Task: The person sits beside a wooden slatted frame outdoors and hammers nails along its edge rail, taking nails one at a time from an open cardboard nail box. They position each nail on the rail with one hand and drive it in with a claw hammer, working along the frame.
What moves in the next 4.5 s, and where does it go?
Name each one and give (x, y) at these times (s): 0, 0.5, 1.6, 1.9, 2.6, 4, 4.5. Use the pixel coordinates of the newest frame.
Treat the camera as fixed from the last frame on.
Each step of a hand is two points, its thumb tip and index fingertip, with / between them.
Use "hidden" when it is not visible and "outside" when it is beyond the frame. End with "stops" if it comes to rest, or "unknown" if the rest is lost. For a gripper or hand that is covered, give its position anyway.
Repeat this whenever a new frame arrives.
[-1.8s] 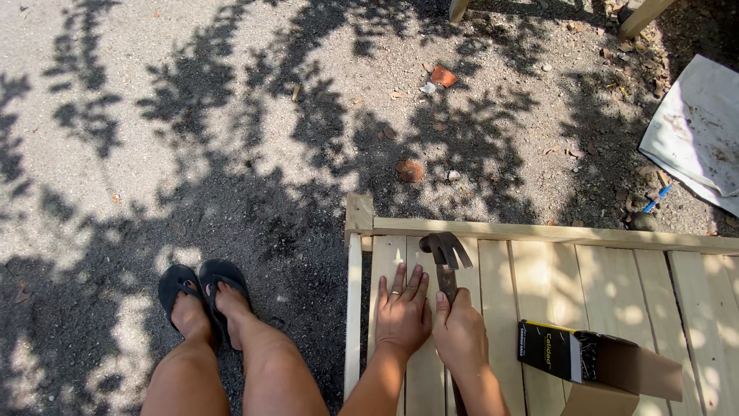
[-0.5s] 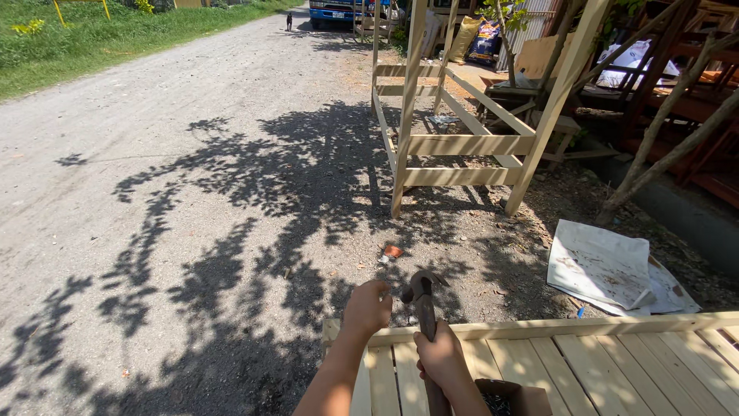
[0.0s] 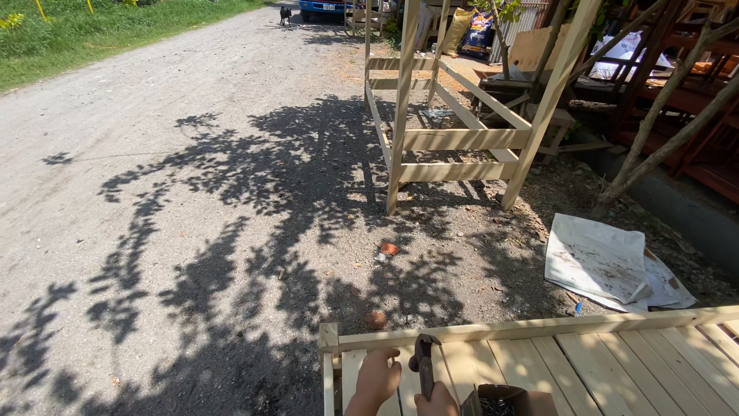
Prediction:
claw hammer with wooden handle: (426, 376) (430, 387) outside outside outside outside outside
left hand: (404, 356)/(402, 343) (413, 376)/(407, 344) outside outside outside (400, 374)/(399, 366) (396, 370)/(392, 368)
right hand: (412, 377)/(423, 379) (483, 401)/(497, 387) outside outside outside outside outside

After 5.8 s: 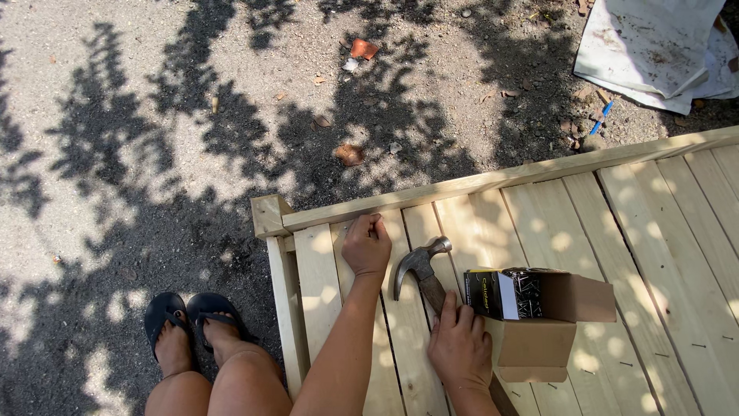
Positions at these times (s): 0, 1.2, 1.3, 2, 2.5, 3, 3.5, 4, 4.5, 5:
claw hammer with wooden handle: (439, 300) (432, 298) (431, 298) (421, 294) (376, 264) (303, 235) (307, 245) (330, 263) (292, 239) (278, 248)
small steel nail: (375, 223) (381, 217) (382, 218) (388, 216) (393, 219) (396, 217) (395, 214) (393, 224) (393, 224) hidden
left hand: (379, 217)/(378, 217) (387, 215)/(377, 208) (388, 215)/(378, 208) (391, 217)/(380, 209) (398, 217)/(386, 215) (401, 215)/(388, 213) (400, 211)/(386, 209) (409, 273)/(400, 247) stops
right hand: (436, 324)/(454, 292) (438, 323)/(455, 293) (439, 323)/(456, 293) (442, 323)/(459, 293) (441, 302)/(452, 285) (426, 275)/(435, 276) (426, 273)/(434, 283) (431, 282)/(437, 292) (421, 268)/(429, 273) (415, 266)/(427, 275)

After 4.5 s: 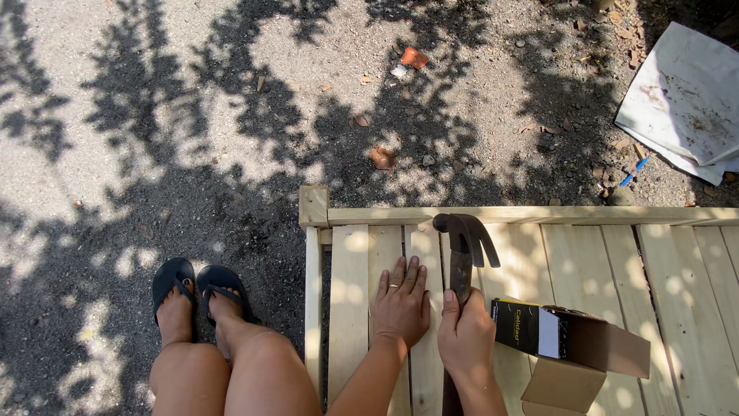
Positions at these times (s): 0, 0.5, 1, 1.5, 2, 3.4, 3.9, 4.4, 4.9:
claw hammer with wooden handle: (461, 282) (432, 284) (442, 287) (449, 284) (474, 320) outside outside (497, 366) (470, 339)
small steel nail: hidden hidden hidden hidden hidden hidden hidden (407, 232) (422, 251)
left hand: (426, 292)/(422, 266) (427, 291)/(423, 265) (429, 291)/(425, 264) (427, 289)/(425, 261) (416, 280)/(418, 249) (520, 322)/(524, 320) (554, 297)/(545, 291) (418, 224)/(408, 216) (427, 248)/(422, 246)
right hand: (447, 291)/(451, 298) (439, 287)/(448, 298) (444, 283)/(451, 294) (444, 282)/(449, 293) (456, 311)/(471, 317) (429, 339)/(451, 323) (435, 330)/(458, 319) (438, 330)/(460, 326) (440, 341)/(466, 334)

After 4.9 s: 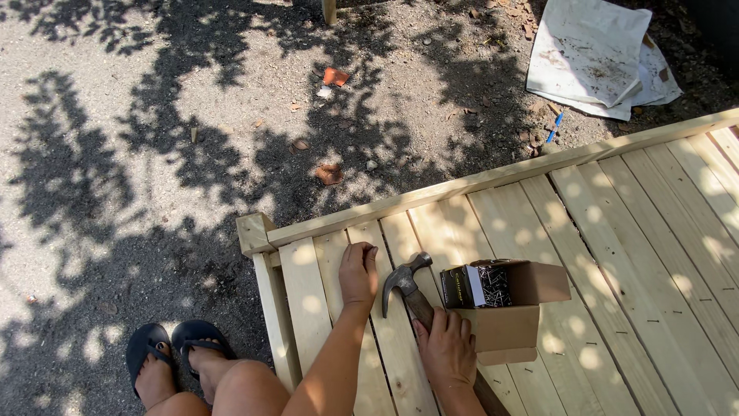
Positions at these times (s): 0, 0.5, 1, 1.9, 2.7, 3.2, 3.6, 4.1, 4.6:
claw hammer with wooden handle: (423, 312) (442, 338) (442, 338) (466, 297) (484, 303) stops
open cardboard nail box: (500, 299) (502, 302) (543, 273) (561, 244) stops
small steel nail: (373, 247) (380, 251) (377, 254) (374, 249) (384, 235) (385, 226) stops
left hand: (376, 243)/(372, 242) (383, 249)/(377, 250) (382, 250)/(376, 251) (375, 246)/(373, 246) (381, 235)/(377, 234) (386, 221)/(384, 221) (384, 221)/(383, 221) (387, 220)/(385, 218) (390, 224)/(383, 219)
right hand: (416, 326)/(438, 313) (448, 328)/(469, 335) (487, 258)/(495, 251) (453, 304)/(477, 300) (430, 286)/(434, 273) (426, 288)/(432, 276) stops

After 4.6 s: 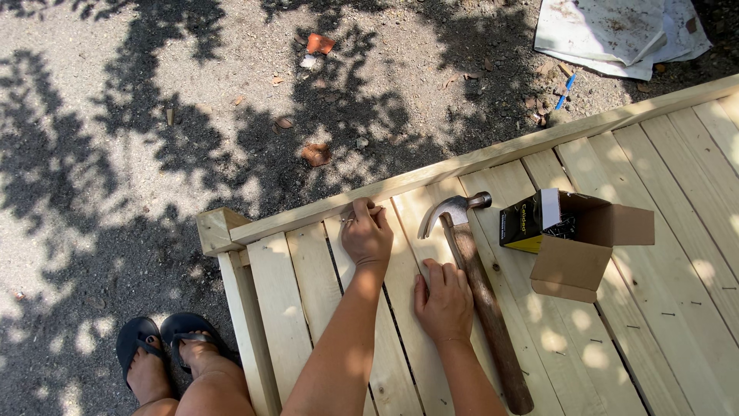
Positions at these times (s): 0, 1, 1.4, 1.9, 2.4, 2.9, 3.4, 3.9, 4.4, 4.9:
claw hammer with wooden handle: (483, 291) (478, 269) (444, 264) (431, 256) (441, 268) (414, 249) (420, 249) (413, 247) (410, 254) (480, 279)
small steel nail: (380, 208) (387, 210) (392, 207) (391, 203) (392, 216) hidden hidden hidden hidden hidden
left hand: (381, 205)/(373, 201) (392, 208)/(380, 204) (395, 205)/(384, 203) (394, 204)/(382, 200) (399, 256)/(396, 233) stops
right hand: (420, 276)/(427, 262) (467, 275)/(490, 273) (435, 274)/(452, 276) (427, 271)/(444, 276) (431, 281)/(445, 285) (415, 257)/(431, 260) (418, 262)/(433, 265) (418, 262)/(434, 267) (418, 265)/(434, 271) (479, 290)/(503, 282)

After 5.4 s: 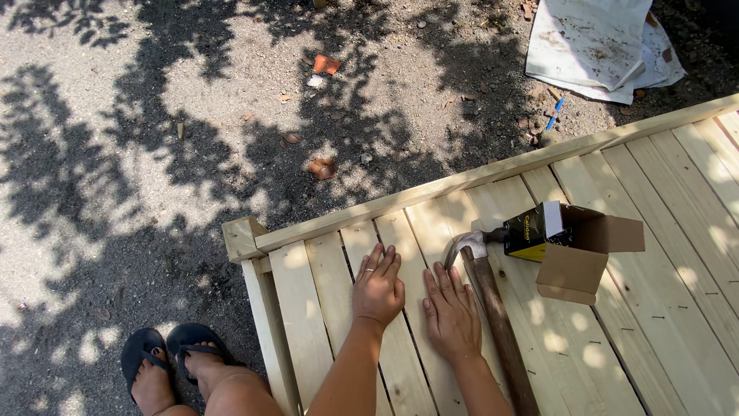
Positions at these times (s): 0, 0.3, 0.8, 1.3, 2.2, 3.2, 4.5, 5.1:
open cardboard nail box: (568, 243) (568, 243) (568, 243) (568, 243) (568, 243) (568, 243) (553, 251) (532, 257)
left hand: (397, 275)/(399, 252) (400, 275)/(401, 249) (423, 291)/(429, 261) (417, 285)/(421, 256) (422, 293)/(427, 261) (416, 291)/(421, 258) (487, 224)/(489, 210) (489, 234)/(480, 236)
right hand: (425, 301)/(428, 270) (423, 297)/(433, 262) (428, 298)/(436, 263) (423, 285)/(429, 252) (444, 326)/(438, 291) (429, 323)/(427, 287) (509, 220)/(508, 213) (494, 232)/(504, 228)

